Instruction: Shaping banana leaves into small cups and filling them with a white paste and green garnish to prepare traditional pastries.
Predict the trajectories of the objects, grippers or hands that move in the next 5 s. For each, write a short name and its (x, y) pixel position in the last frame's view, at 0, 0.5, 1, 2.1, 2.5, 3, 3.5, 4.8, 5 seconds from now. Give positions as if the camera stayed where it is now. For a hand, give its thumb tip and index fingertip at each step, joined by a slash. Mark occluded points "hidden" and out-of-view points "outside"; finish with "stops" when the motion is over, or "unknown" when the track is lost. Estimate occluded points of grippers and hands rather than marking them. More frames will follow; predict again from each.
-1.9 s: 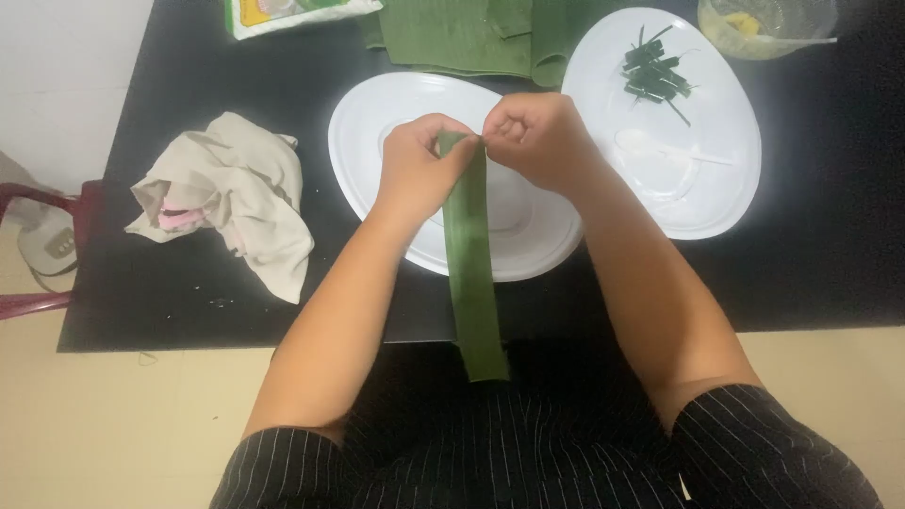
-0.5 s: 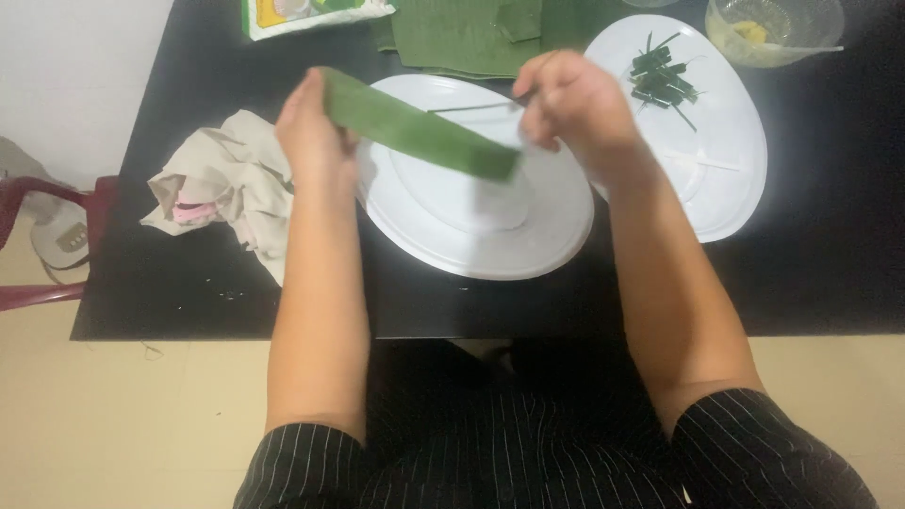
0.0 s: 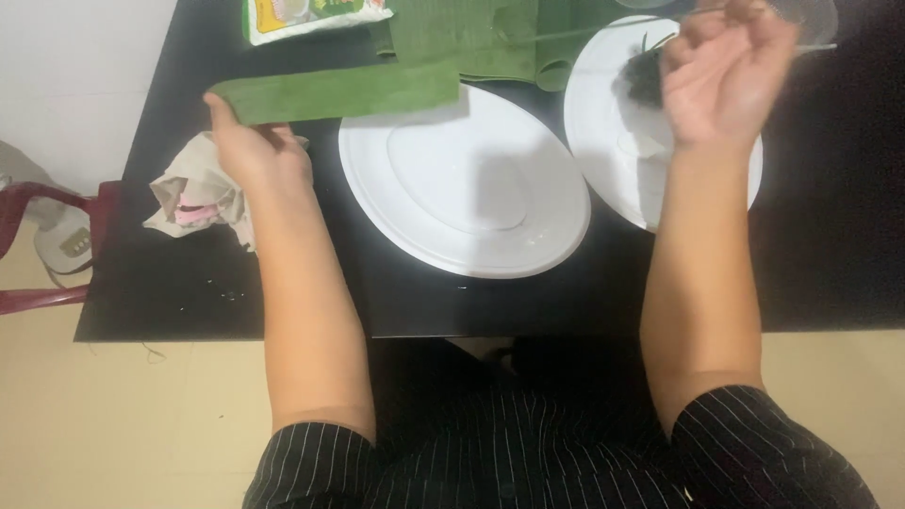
wide banana leaf strip: (339, 93) (350, 138) (431, 162) (516, 216) (516, 221) (518, 223) (518, 225) (427, 136) (382, 200)
left hand: (208, 95)/(230, 93) (305, 60)/(319, 69) (342, 75)/(351, 78) (459, 131)/(463, 133) (463, 135)/(467, 144) (472, 135)/(470, 146) (474, 133)/(473, 141) (343, 65)/(348, 70) (372, 85)/(380, 76)
right hand: (773, 10)/(756, 13) (737, 5)/(708, 36) outside (479, 129)/(477, 126) (482, 132)/(481, 142) (484, 132)/(484, 143) (496, 131)/(490, 142) (633, 51)/(633, 73) (597, 50)/outside

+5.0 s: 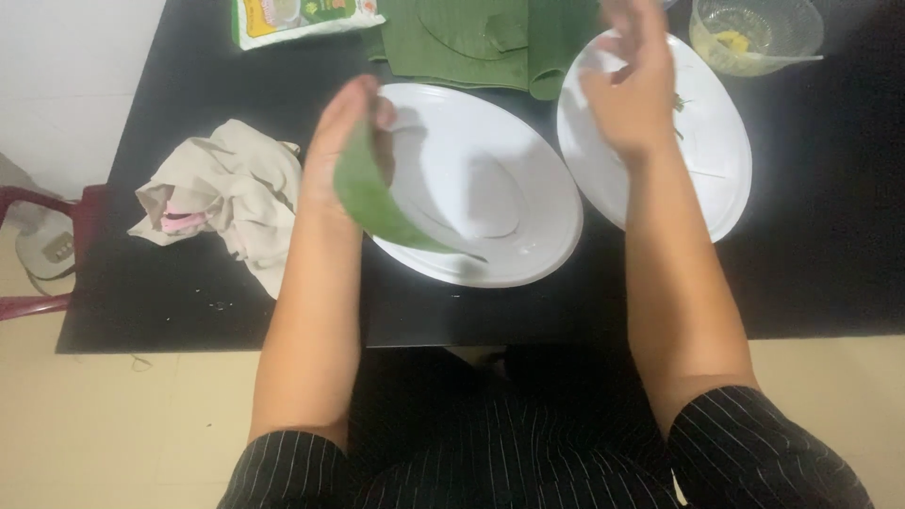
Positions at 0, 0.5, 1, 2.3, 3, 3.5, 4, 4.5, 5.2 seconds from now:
wide banana leaf strip: (376, 209) (471, 238) (479, 230) (490, 212) (491, 205) (477, 212) (436, 152) (365, 69) outside
thin banana leaf strand: hidden hidden hidden hidden hidden hidden (473, 127) (521, 130) (608, 134)
left hand: (367, 94)/(374, 84) (465, 142)/(464, 157) (450, 153)/(458, 159) (445, 137)/(458, 144) (456, 138)/(461, 149) (460, 152)/(464, 161) (363, 82)/(374, 82) (227, 100)/(228, 97) outside
right hand: (592, 61)/(604, 8) (461, 142)/(471, 149) (464, 149)/(468, 151) (469, 135)/(471, 143) (470, 140)/(477, 146) (465, 158)/(472, 165) (515, 129)/(518, 127) (880, 34)/(871, 17) (693, 73)/(685, 90)

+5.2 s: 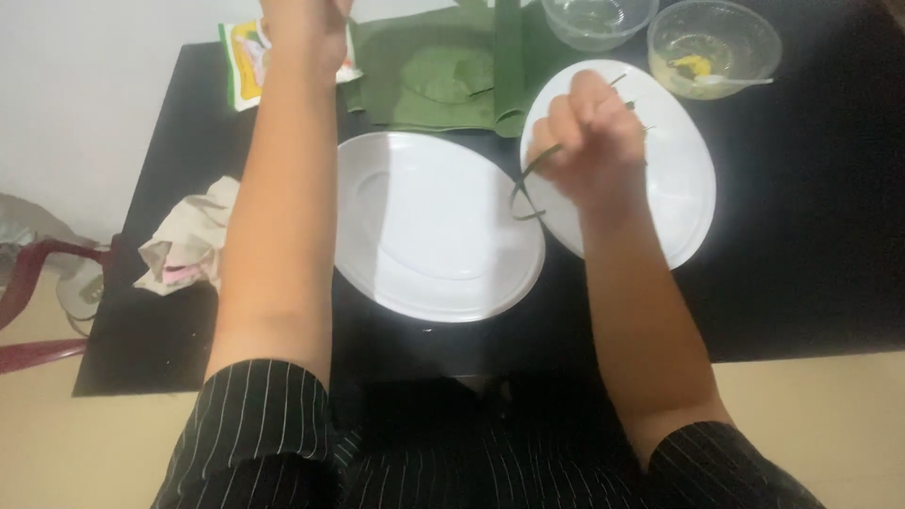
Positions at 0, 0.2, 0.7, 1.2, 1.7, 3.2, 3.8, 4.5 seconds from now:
wide banana leaf strip: (388, 36) (404, 14) (353, 75) (353, 75) (353, 75) (353, 75) hidden hidden
thin banana leaf strand: (526, 177) (516, 171) (492, 175) (503, 135) (449, 214) (377, 179) (348, 188) (423, 264)
left hand: outside (327, 9)/(322, 27) (379, 68)/(380, 48) (409, 177)/(442, 184) (443, 195)/(463, 170) (357, 148)/(395, 130) (279, 131)/(301, 111) (421, 173)/(446, 181)
right hand: (595, 118)/(587, 134) (571, 126)/(573, 132) (532, 137)/(536, 143) (555, 96)/(545, 99) (487, 129)/(484, 132) (392, 220)/(401, 217) (435, 241)/(444, 247) (440, 162)/(439, 163)

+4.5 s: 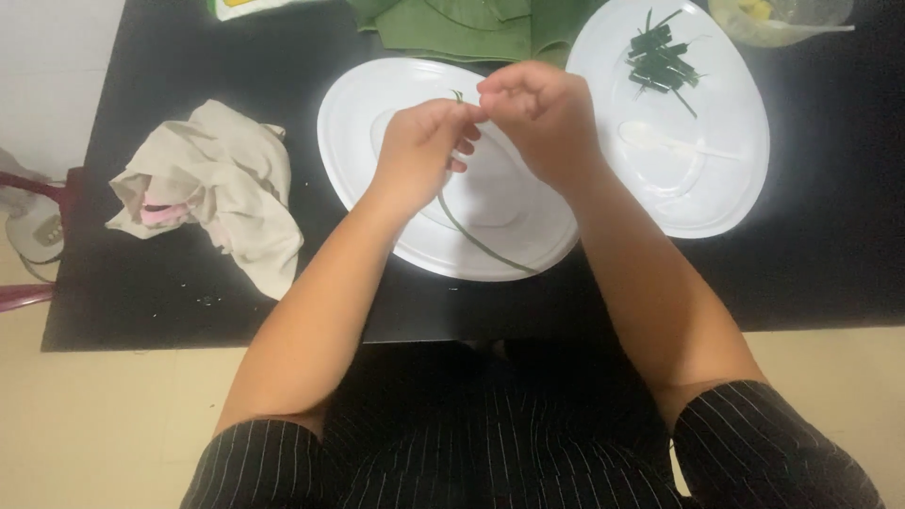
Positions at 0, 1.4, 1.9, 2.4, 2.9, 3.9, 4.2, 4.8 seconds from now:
thin banana leaf strand: (455, 219) (480, 191) (481, 195) (497, 190) (470, 183) (323, 29) (288, 31) (323, 106)
left hand: (462, 112)/(487, 124) (452, 95)/(459, 99) (447, 95)/(456, 98) (452, 98)/(458, 101) (417, 77)/(421, 78) (231, 47)/(241, 50) (202, 52)/(216, 53) (204, 35)/(211, 37)
right hand: (485, 100)/(481, 101) (482, 106)/(480, 113) (481, 108)/(477, 118) (474, 109)/(474, 114) (470, 118)/(470, 126) outside outside outside

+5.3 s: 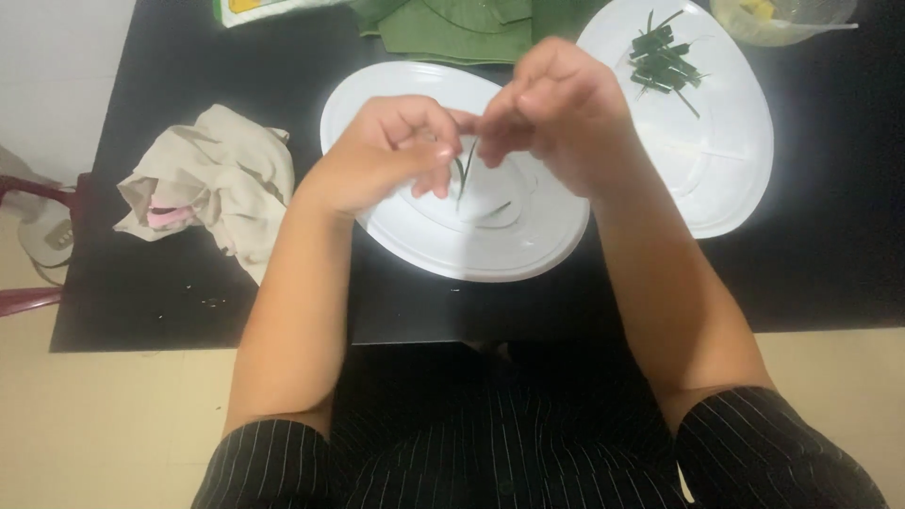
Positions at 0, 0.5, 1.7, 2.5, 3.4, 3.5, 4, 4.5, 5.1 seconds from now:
thin banana leaf strand: (460, 173) (446, 163) (467, 19) stops
thin banana leaf strand: (471, 156) (482, 182) hidden hidden (551, 1) stops
small square banana leaf cup: hidden hidden hidden hidden (485, 142) (473, 137) (453, 131) (444, 124) (451, 117)
white plastic spoon: (682, 151) (682, 151) (682, 151) (682, 151) (682, 151) (688, 134) hidden hidden (471, 101)
left hand: (453, 148)/(447, 156) (422, 105)/(425, 111) (359, 66)/(372, 62) (373, 73)/(386, 72) (468, 141)/(478, 133) (449, 128)/(464, 127) (425, 128)/(450, 130) (415, 124)/(439, 121) (414, 105)/(449, 105)
right hand: (523, 95)/(522, 93) (470, 183)/(449, 77) outside outside (632, 113)/(646, 89) (702, 163)/(719, 163) unknown

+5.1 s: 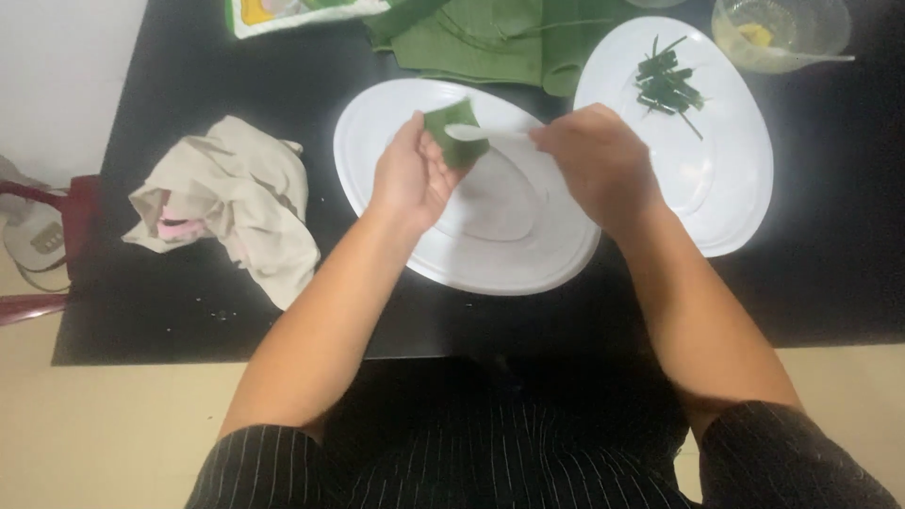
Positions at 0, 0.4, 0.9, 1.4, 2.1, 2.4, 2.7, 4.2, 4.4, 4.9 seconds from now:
small square banana leaf cup: (455, 134) (453, 131) (458, 128) (470, 140) (479, 159) (493, 188) stops
white plastic spoon: (495, 134) (505, 139) (501, 144) (516, 121) (620, 49) (706, 88) (798, 130) (718, 171) (715, 170) (709, 172)
left hand: (419, 122)/(453, 123) (431, 122)/(452, 123) (432, 121)/(457, 109) (449, 128)/(465, 136) (462, 140)/(476, 146) (483, 159)/(477, 126) (490, 160)/(486, 131) (492, 167)/(491, 142) stops
right hand: (545, 137)/(544, 142) (531, 150)/(536, 152) (559, 144)/(546, 142) (566, 122)/(560, 122) (667, 72)/(663, 67) (784, 91)/(785, 100) (803, 169)/(785, 161) (745, 180)/(735, 165) (739, 178)/(727, 163) (726, 176)/(717, 166)

